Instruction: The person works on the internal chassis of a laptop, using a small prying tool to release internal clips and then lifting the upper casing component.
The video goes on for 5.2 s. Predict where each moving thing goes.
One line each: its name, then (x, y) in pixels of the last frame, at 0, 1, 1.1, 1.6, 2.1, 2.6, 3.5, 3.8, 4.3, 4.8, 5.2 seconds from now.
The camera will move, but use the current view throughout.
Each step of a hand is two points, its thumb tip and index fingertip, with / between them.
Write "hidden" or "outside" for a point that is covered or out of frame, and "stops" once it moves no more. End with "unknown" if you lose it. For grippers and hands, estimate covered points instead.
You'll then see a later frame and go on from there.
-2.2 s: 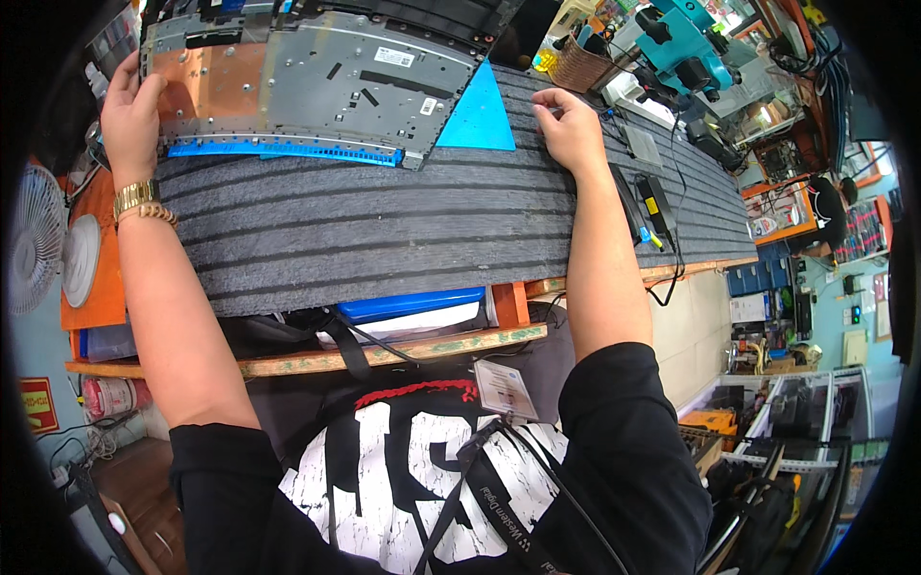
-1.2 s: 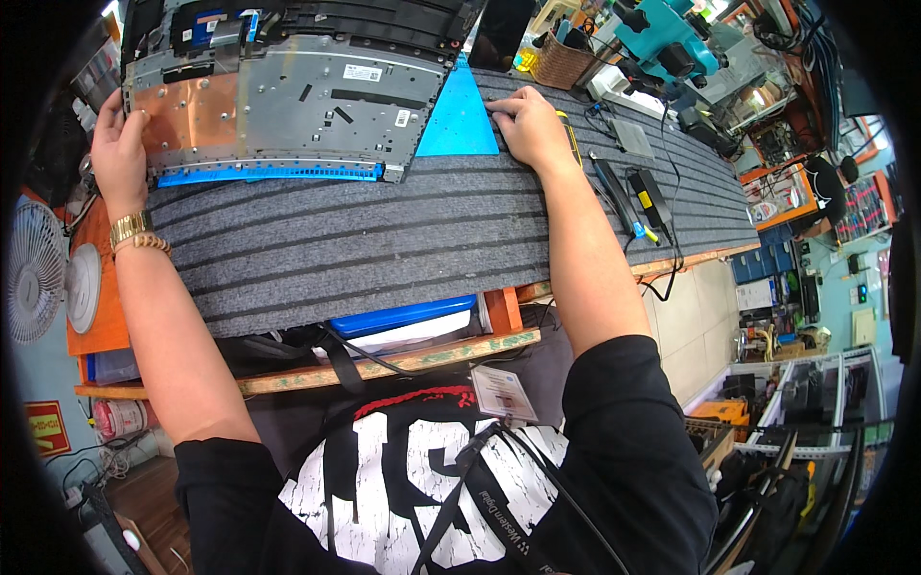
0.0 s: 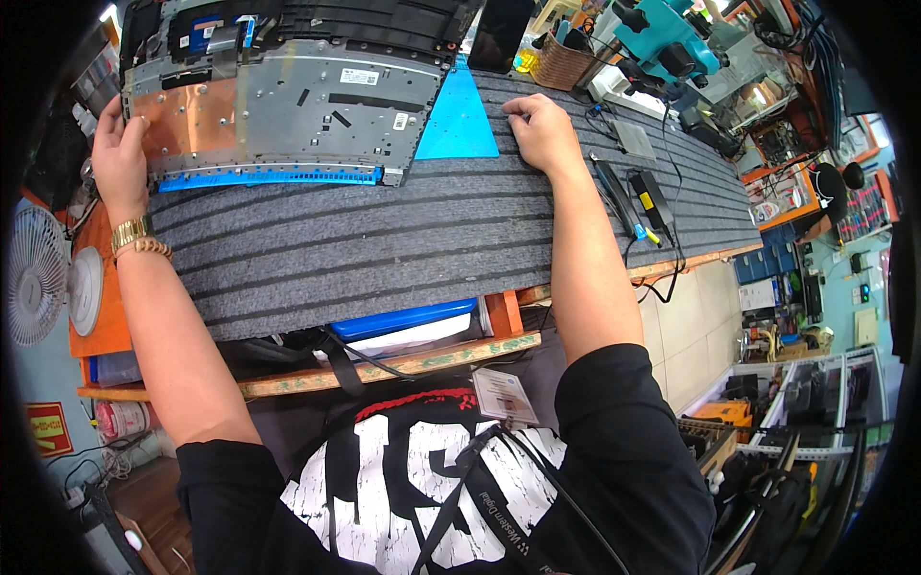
laptop upper casing with metal and copper backplate: (289, 89) (292, 88) (293, 88) (298, 84) (299, 81) (263, 84) (246, 125) (262, 151) (394, 281) (393, 289) (403, 285)
left hand: (137, 116)/(131, 95) (138, 114)/(131, 93) (139, 113)/(132, 92) (144, 108)/(138, 87) (151, 99)/(143, 80) (132, 137)/(124, 112) (112, 201)/(102, 183) (125, 225)/(125, 198) (278, 332)/(265, 294) (263, 307)/(249, 317) (289, 191)/(286, 179)
right hand: (511, 116)/(503, 109) (519, 166)/(499, 142) (519, 173)/(501, 145) (511, 227)/(514, 187) (499, 241)/(511, 204) (505, 234)/(511, 214) (421, 152)/(439, 116) (436, 162)/(443, 132) (547, 278)/(545, 264) (543, 284)/(546, 274) (555, 223)/(552, 235)

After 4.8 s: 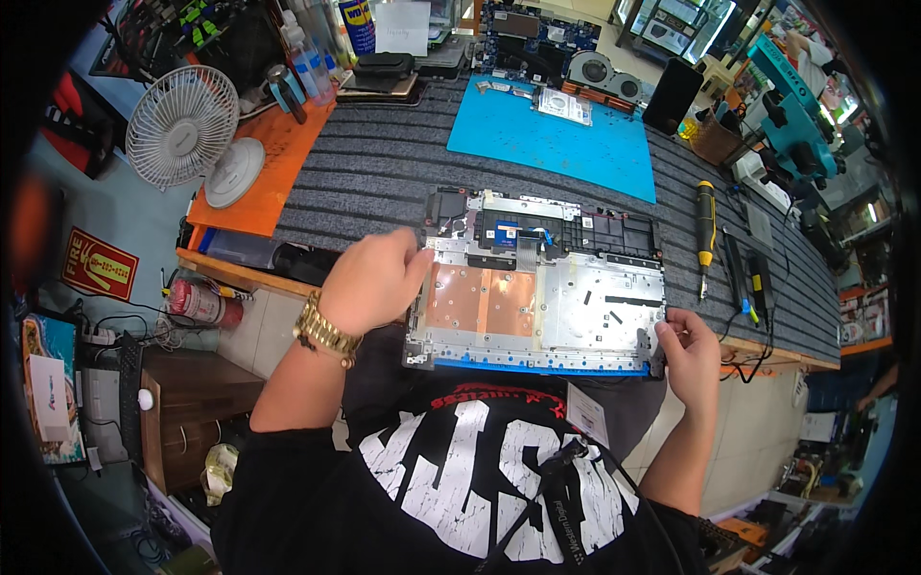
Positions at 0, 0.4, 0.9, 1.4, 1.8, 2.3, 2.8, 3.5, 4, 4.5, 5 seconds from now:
left hand: (428, 252)/(407, 256) (477, 170)/(476, 159) (479, 167)/(474, 159) (531, 136)/(522, 131) (481, 88)/(473, 85) (499, 171)/(500, 164) (487, 167)/(487, 165) (517, 123)/(514, 120) (474, 117)/(473, 117) (504, 166)/(506, 159) (530, 188)/(526, 178)
right hand: (659, 325)/(662, 318) (682, 276)/(676, 287) (682, 280)/(679, 290) (681, 281)/(678, 290) (680, 282)/(677, 290) (673, 280)/(672, 288) (659, 277)/(660, 283) (660, 274)/(661, 280) (662, 296)/(671, 288) (650, 323)/(664, 326) (742, 267)/(748, 247)

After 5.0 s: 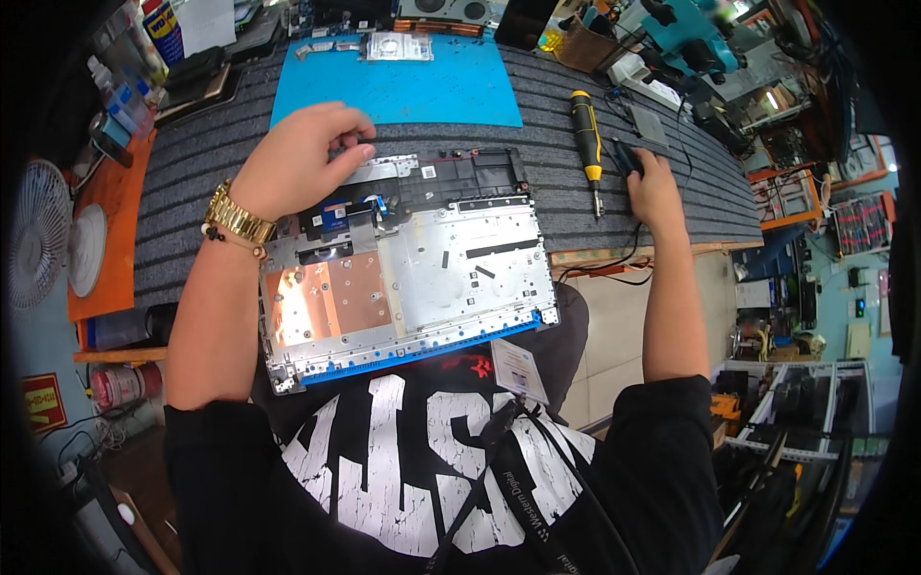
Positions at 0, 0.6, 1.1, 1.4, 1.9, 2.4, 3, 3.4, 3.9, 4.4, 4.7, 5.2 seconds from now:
blue and black utility knife: (632, 167) (587, 229) (519, 247) (519, 237) (515, 232) (512, 233) (509, 239) (506, 225) (542, 199) (511, 96) (502, 83) (555, 124)
left hand: (368, 150)/(363, 139) (369, 173)/(375, 152) (374, 175)/(380, 148) (379, 176)/(379, 153) (379, 177)/(384, 152) (378, 177)/(378, 156) (374, 179)/(384, 153) (375, 177)/(385, 151) stops
right hand: (637, 171)/(640, 149) (584, 239)/(575, 194) (531, 259)/(502, 224) (522, 250)/(489, 226) (514, 248)/(481, 230) (511, 250)/(477, 231) (505, 255)/(478, 234) (501, 250)/(468, 230) (517, 198)/(480, 175) (491, 101)/(484, 90) (480, 94)/(487, 92) (536, 116)/(530, 95)

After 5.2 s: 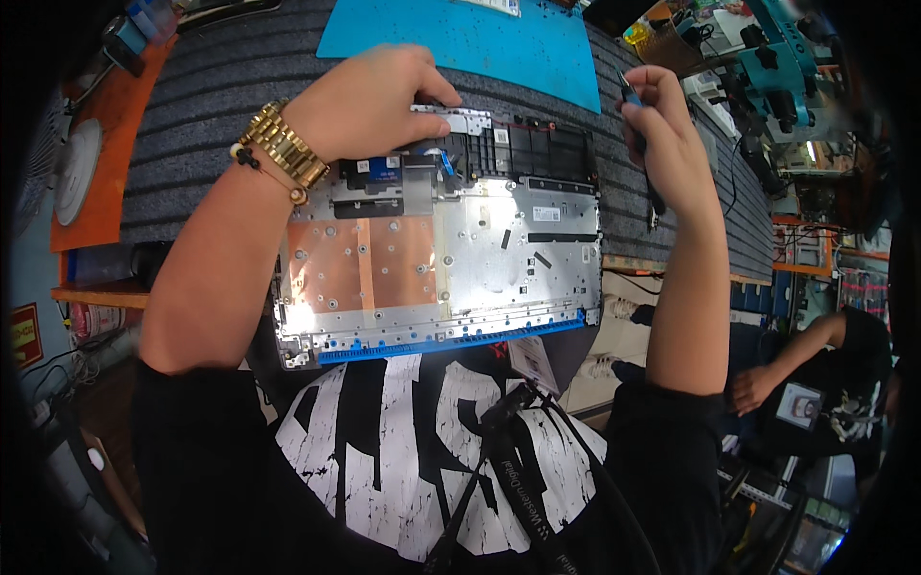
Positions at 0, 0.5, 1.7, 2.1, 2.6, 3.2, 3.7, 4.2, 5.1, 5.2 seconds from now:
laptop upper casing with metal and copper backplate: (449, 226) (443, 222) (439, 221) (444, 220) (462, 231) (543, 174) (460, 212) (470, 212) (476, 224) (479, 225)
blue and black utility knife: (638, 122) (610, 278) (611, 349) (571, 352) (564, 339) (694, 173) (452, 73) (558, 110) (396, 161) (382, 166)
left hand: (437, 123)/(449, 98) (433, 121)/(447, 98) (433, 116)/(439, 92) (441, 107)/(422, 90) (474, 109)/(422, 106) (423, 146)/(431, 145) (403, 338)/(465, 332) (341, 424)/(360, 377) (313, 150)/(325, 117) (311, 155)/(325, 117)
right hand: (621, 107)/(616, 84) (600, 286)/(595, 250) (579, 364)/(585, 321) (534, 357)/(529, 335) (547, 304)/(549, 304) (666, 138)/(661, 140) (432, 99)/(439, 73) (528, 115)/(545, 100) (403, 168)/(371, 139) (386, 169)/(354, 143)

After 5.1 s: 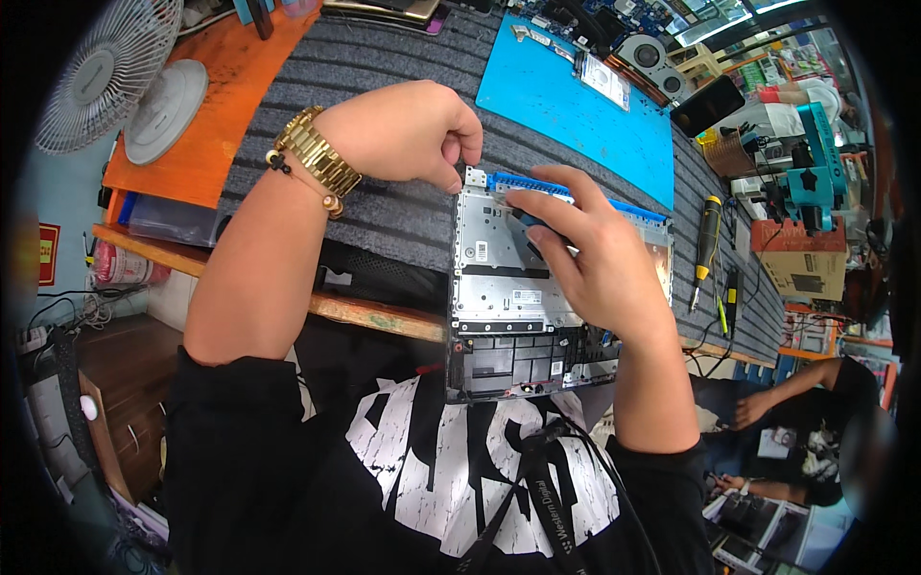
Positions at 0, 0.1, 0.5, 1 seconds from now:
blue and black utility knife: (535, 230) (522, 231) (509, 236) (509, 242)
right hand: (539, 237)/(518, 205) (525, 234)/(502, 203) (516, 244)/(493, 211) (511, 247)/(489, 214)

